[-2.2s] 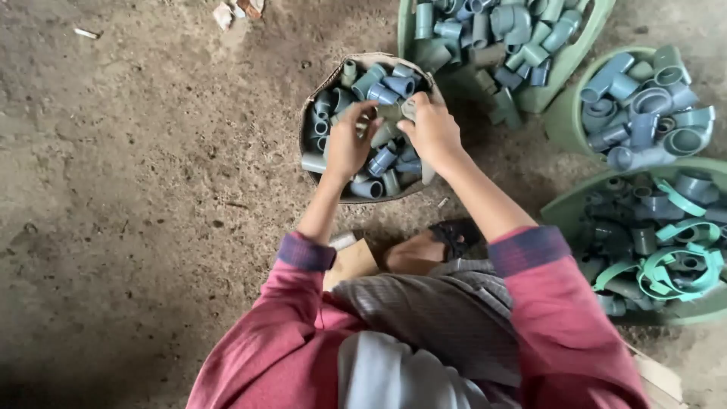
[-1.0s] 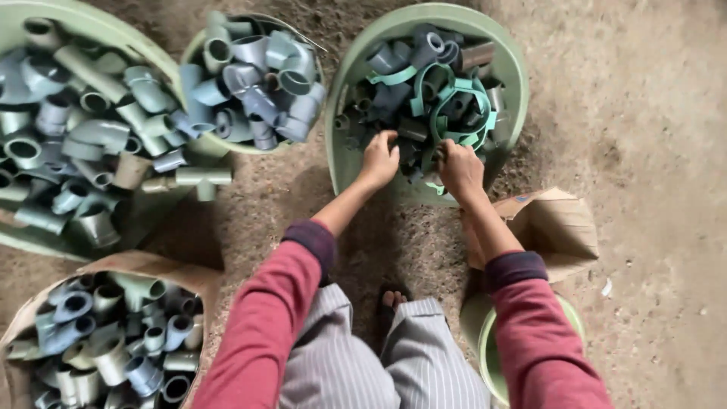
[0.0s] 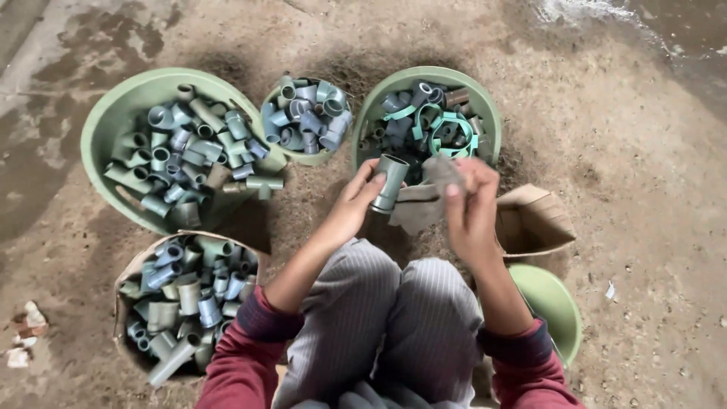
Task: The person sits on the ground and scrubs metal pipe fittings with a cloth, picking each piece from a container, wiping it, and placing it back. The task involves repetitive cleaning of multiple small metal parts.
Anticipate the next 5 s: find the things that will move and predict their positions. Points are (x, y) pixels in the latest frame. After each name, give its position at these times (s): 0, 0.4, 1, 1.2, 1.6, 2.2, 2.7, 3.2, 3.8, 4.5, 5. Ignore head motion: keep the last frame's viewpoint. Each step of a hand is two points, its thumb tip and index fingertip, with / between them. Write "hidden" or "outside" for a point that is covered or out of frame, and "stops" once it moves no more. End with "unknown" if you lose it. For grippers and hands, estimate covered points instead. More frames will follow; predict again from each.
grey-brown cleaning cloth: (427, 195) (396, 230) (387, 198) (385, 220) (396, 213) (385, 231) (391, 218) (374, 230) (374, 227) (381, 226) (394, 237)
grey-green straight pipe coupling: (389, 184) (393, 190) (374, 189) (370, 199) (366, 192) (380, 203) (374, 198) (368, 188) (376, 188) (380, 192) (384, 198)
left hand: (388, 179)/(397, 164) (371, 185)/(391, 169) (347, 188)/(359, 167) (346, 185)/(364, 166) (330, 182)/(346, 153) (358, 182)/(373, 167) (348, 189)/(372, 161) (342, 173)/(361, 154) (349, 171)/(360, 140) (357, 175)/(376, 150) (362, 180)/(379, 167)
right hand: (448, 185)/(455, 168) (396, 217)/(394, 213) (392, 199)/(387, 196) (393, 185)/(389, 177) (413, 189)/(410, 188) (396, 209)/(383, 206) (396, 179)/(392, 174) (386, 216)/(368, 214) (380, 222)/(367, 214) (391, 213)/(383, 210) (410, 198)/(409, 194)

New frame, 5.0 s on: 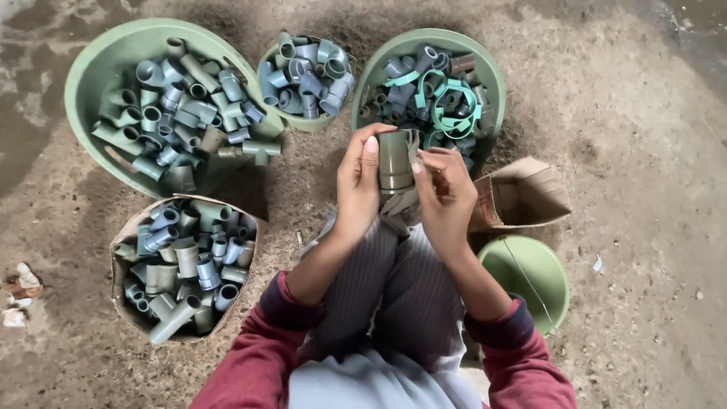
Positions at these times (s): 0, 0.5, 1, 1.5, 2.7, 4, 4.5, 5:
grey-brown cleaning cloth: (402, 202) (391, 197) (398, 195) (414, 200) (415, 219) (401, 196) (404, 200) (407, 190)
grey-green straight pipe coupling: (394, 161) (394, 168) (396, 165) (398, 171) (410, 166) (376, 138) (385, 142) (392, 144)
left hand: (372, 141)/(390, 128) (374, 151)/(388, 131) (374, 150)/(386, 119) (378, 165)/(391, 116) (405, 155)/(414, 138) (364, 124)/(361, 127) (381, 126)/(372, 124) (395, 140)/(377, 125)
right hand: (420, 163)/(420, 158) (403, 188)/(395, 183) (413, 169)/(406, 163) (423, 166)/(418, 167) (423, 181)/(417, 191) (410, 160)/(399, 150) (406, 160)/(405, 163) (396, 179)/(401, 156)

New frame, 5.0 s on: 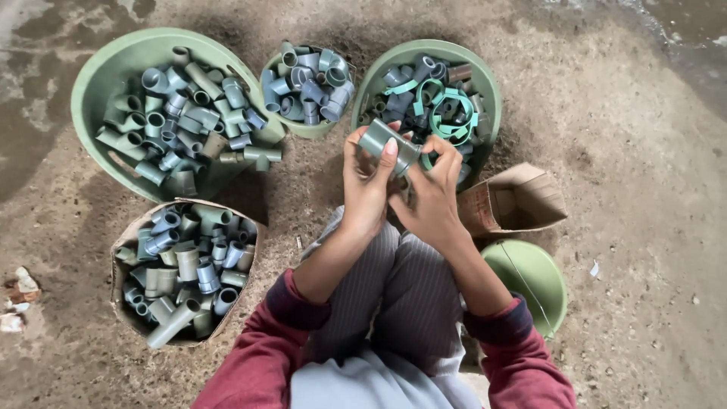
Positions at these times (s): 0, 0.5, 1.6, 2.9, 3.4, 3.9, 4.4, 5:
grey-brown cleaning cloth: (403, 193) (408, 202) (403, 201) (394, 199) (389, 199) (387, 202) (377, 158) (357, 132)
grey-green straight pipe coupling: (389, 148) (400, 153) (404, 165) (418, 167) (417, 172) (416, 178) (420, 163) (395, 150)
left hand: (391, 144)/(374, 129) (393, 153)/(394, 159) (403, 172)/(399, 163) (382, 173)/(397, 158) (392, 181)/(392, 173) (386, 186)/(386, 180) (333, 140)/(384, 156) (393, 143)/(386, 125)
right hand: (392, 183)/(397, 159) (400, 179)/(410, 164) (417, 181)/(424, 168) (414, 183)/(433, 156) (419, 188)/(436, 178) (407, 183)/(418, 161) (414, 170)/(430, 145) (417, 167)/(413, 167)

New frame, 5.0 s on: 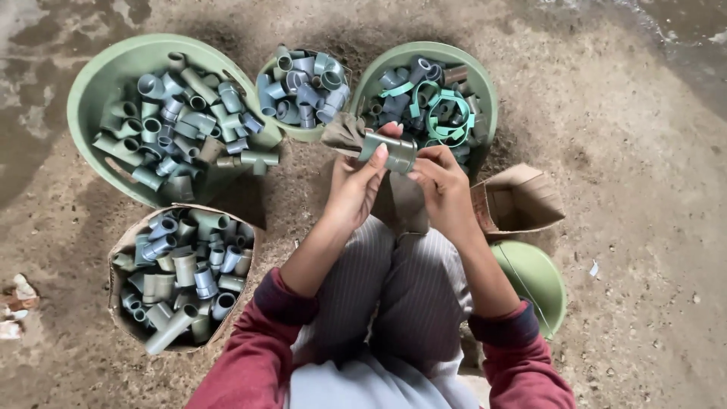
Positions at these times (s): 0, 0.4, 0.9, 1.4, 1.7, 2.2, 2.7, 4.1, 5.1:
grey-brown cleaning cloth: (350, 135) (396, 161) (394, 162) (351, 127) (358, 127) (387, 179) (389, 187) (295, 199) (296, 185)
grey-green straight pipe coupling: (389, 152) (384, 143) (404, 151) (394, 144) (392, 143) (397, 156) (395, 155) (295, 216) (234, 249)
left hand: (386, 145)/(379, 127) (378, 132)/(375, 139) (403, 148)/(403, 116) (396, 134)/(392, 115) (392, 139)/(379, 106) (405, 155)/(405, 128) (395, 152)/(401, 129) (256, 216)/(241, 195) (222, 247)/(221, 238)
right hand: (411, 169)/(406, 169) (405, 169)/(427, 153) (419, 162)/(438, 150) (421, 160)/(446, 143) (412, 160)/(425, 144) (411, 166)/(426, 148) (415, 174)/(426, 154) (248, 162)/(251, 166) (293, 202)/(298, 191)

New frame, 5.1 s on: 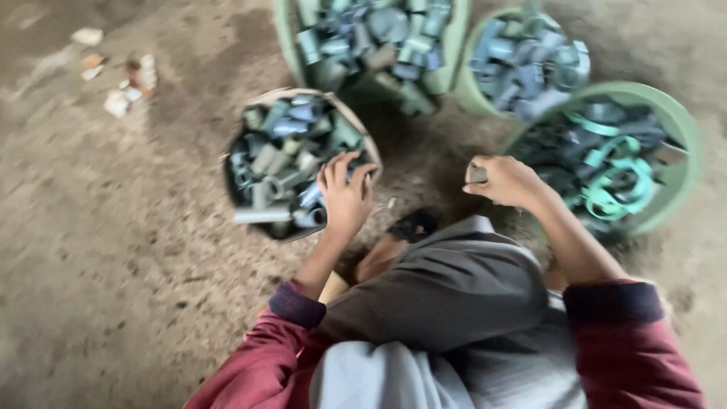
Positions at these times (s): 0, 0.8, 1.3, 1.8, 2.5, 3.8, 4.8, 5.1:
grey-brown cleaning cloth: (478, 175) (449, 122) (623, 181) (593, 195) (595, 230) (576, 242) (582, 275) (572, 253)
grey-green straight pipe coupling: (350, 174) (280, 178) stops
green T-shaped pipe fitting: (416, 100) (428, 95) (508, 139) (539, 221) (554, 253) (549, 246) (556, 240) (502, 181)
left hand: (365, 178)/(373, 171) (431, 96)/(427, 80) (494, 144)/(481, 114) (523, 225)/(523, 182) (536, 200)/(559, 202) (558, 225)/(566, 153) (559, 215)/(586, 148) (484, 166)/(491, 142)
right hand: (465, 189)/(472, 180) (441, 108)/(447, 116) (657, 160)/(662, 145) (603, 196)/(593, 173) (597, 233)/(588, 192) (567, 240)/(572, 227) (574, 250)/(567, 236) (568, 231)/(576, 215)

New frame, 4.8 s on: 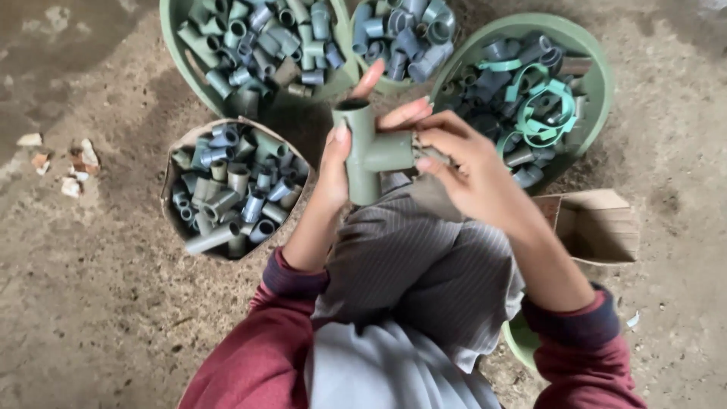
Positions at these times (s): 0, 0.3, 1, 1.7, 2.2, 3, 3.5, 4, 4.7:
grey-brown cleaning cloth: (432, 182) (413, 164) (337, 132) (278, 189) (275, 168) (334, 157) (347, 139) (350, 144) (422, 132)
green T-shaped pipe fitting: (368, 152) (359, 126) (349, 146) (272, 184) (262, 171) (306, 174) (326, 166) (341, 175) (373, 177)
left hand: (346, 127)/(378, 66) (333, 118)/(343, 97) (297, 121)/(355, 99) (207, 175)/(273, 135) (196, 175)/(246, 130) (240, 165)/(304, 115) (266, 145)/(318, 142) (316, 183)/(318, 121) (369, 155)/(377, 137)
right hand: (415, 161)/(406, 151) (399, 145)/(401, 129) (346, 156)/(338, 134) (285, 194)/(268, 199) (280, 163)/(271, 155) (339, 152)/(332, 152) (351, 144)/(345, 131) (358, 146)/(345, 144) (447, 108)/(419, 98)

